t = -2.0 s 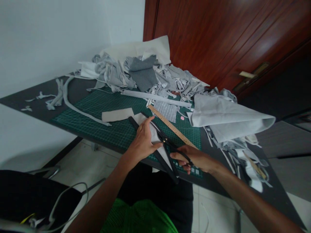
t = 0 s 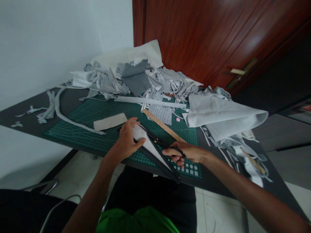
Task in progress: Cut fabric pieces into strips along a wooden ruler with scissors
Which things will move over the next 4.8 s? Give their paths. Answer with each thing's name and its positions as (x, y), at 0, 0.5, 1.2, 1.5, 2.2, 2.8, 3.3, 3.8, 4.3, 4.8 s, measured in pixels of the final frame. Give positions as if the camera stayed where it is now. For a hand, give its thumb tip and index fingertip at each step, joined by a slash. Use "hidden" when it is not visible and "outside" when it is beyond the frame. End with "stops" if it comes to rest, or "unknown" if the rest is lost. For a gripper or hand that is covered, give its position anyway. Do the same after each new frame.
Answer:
black scissors: (163, 144) (162, 144) (161, 144) (161, 144) (161, 144) (160, 144) (159, 141) (159, 142) (157, 139) (155, 139)
left hand: (143, 138)/(139, 122) (144, 139)/(138, 120) (144, 139)/(138, 121) (143, 139)/(138, 120) (144, 139)/(138, 119) (135, 130)/(128, 114) (136, 121)/(138, 123) (140, 119)/(142, 116) (139, 118)/(143, 119) (137, 117)/(141, 115)
right hand: (160, 153)/(176, 157) (161, 153)/(175, 156) (159, 156)/(173, 159) (159, 157)/(172, 158) (159, 154)/(173, 158) (159, 153)/(174, 156) (158, 152)/(173, 154) (160, 148)/(171, 154) (156, 144)/(167, 151) (155, 145)/(165, 151)

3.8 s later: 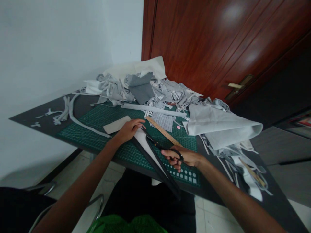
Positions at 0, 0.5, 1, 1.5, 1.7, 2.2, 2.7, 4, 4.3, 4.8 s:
black fabric piece with white backing: (151, 156) (151, 155) (151, 155) (151, 156) (151, 156) (152, 155) (155, 161) (153, 164) stops
left hand: (144, 124)/(146, 123) (143, 124)/(146, 125) (141, 123)/(144, 121) (139, 122)/(144, 121) (138, 126)/(144, 120) (138, 125)/(141, 120) (154, 153)/(158, 150) (153, 162)/(159, 162) stops
right hand: (161, 152)/(171, 159) (158, 148)/(167, 156) (157, 149)/(165, 156) (155, 152)/(167, 157) stops

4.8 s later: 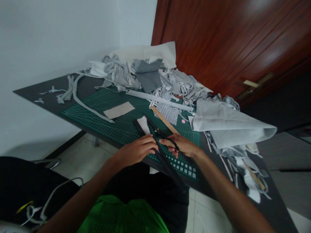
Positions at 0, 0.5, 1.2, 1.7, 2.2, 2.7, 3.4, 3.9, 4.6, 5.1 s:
black scissors: (161, 135) (161, 134) (191, 129) (190, 125) (193, 130) stops
black fabric piece with white backing: (158, 153) (159, 154) (164, 150) (165, 146) (173, 150) (173, 150) (173, 150) (173, 150) (173, 150) (165, 146)
thin black fabric strip: hidden hidden (169, 138) (169, 138) (167, 143) (188, 151) (196, 160) (195, 129) (194, 88) (188, 89)
left hand: (155, 151)/(159, 152) (154, 150)/(159, 152) (156, 151)/(161, 150) (155, 149)/(160, 147) (159, 147)/(166, 144) (184, 148)/(183, 149) (178, 136)/(179, 138) (176, 134)/(178, 139) (170, 136)/(175, 143) (155, 135)/(160, 138)
right hand: (158, 142)/(168, 147) (158, 143)/(169, 148) (199, 140)/(202, 141) (196, 135)/(193, 135) (180, 155)/(180, 151) (197, 156)/(194, 158) (213, 177)/(208, 174) unknown

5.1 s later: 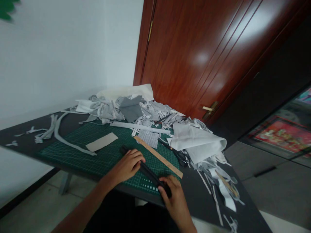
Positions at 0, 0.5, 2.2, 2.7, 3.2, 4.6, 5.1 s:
black fabric piece with white backing: (146, 171) (146, 172) (167, 167) (202, 143) (233, 121) (178, 120) (178, 120)
dark gray fabric piece: (131, 108) (131, 108) (131, 108) (131, 108) (131, 108) (136, 110) (149, 84)
left hand: (140, 163)/(144, 164) (129, 155)/(130, 151) (130, 149)/(132, 149) (129, 154)/(133, 151) (129, 155)/(133, 153) (136, 103)/(137, 104) (136, 71)/(144, 69)
right hand: (161, 187)/(159, 181) (163, 186)/(162, 184) (187, 187)/(179, 187) unknown

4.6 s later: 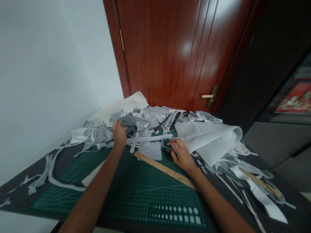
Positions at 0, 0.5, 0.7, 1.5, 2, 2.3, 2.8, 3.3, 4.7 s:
dark gray fabric piece: (129, 123) (133, 93) (126, 114) (120, 124) stops
beige rectangular fabric piece: (93, 175) (93, 175) (93, 175) (116, 155) (132, 140) (131, 143) stops
left hand: (124, 118)/(126, 118) (109, 85)/(118, 80) (114, 109)/(114, 106) (119, 150)/(119, 147) (134, 140)/(134, 132) (151, 152)/(155, 143) (150, 153)/(153, 142) (149, 151)/(151, 151) (153, 145)/(158, 144)
right hand: (173, 150)/(167, 145) (166, 156)/(163, 140) (168, 155)/(162, 142) (166, 157)/(160, 153) (170, 152)/(167, 148) (169, 154)/(168, 151) (175, 149)/(174, 147) (175, 150)/(174, 147) (168, 148)/(170, 155)

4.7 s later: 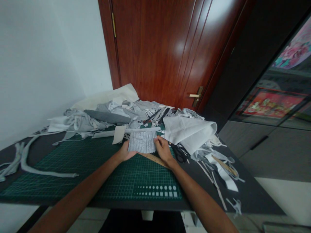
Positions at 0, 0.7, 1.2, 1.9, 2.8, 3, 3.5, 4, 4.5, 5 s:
striped light gray fabric piece: (142, 142) (145, 137) (135, 162) (130, 171) (125, 173) (123, 174) (119, 176) (114, 176) (113, 169) (88, 155)
left hand: (140, 136)/(145, 136) (140, 133)/(142, 134) (121, 159)/(128, 161) (139, 172)/(147, 165) (133, 177)/(137, 161) (126, 179)/(132, 163) (109, 177)/(117, 163) (109, 176)/(116, 162) (107, 168)/(114, 155) (117, 164)/(120, 164)
right hand: (155, 138)/(156, 145) (161, 134)/(160, 140) (155, 160)/(152, 166) (152, 160)/(146, 163) (146, 170)/(142, 174) (146, 170)/(143, 174) (146, 170)/(143, 175) (145, 169)/(138, 175) (171, 142)/(165, 141) (169, 142)/(163, 141)

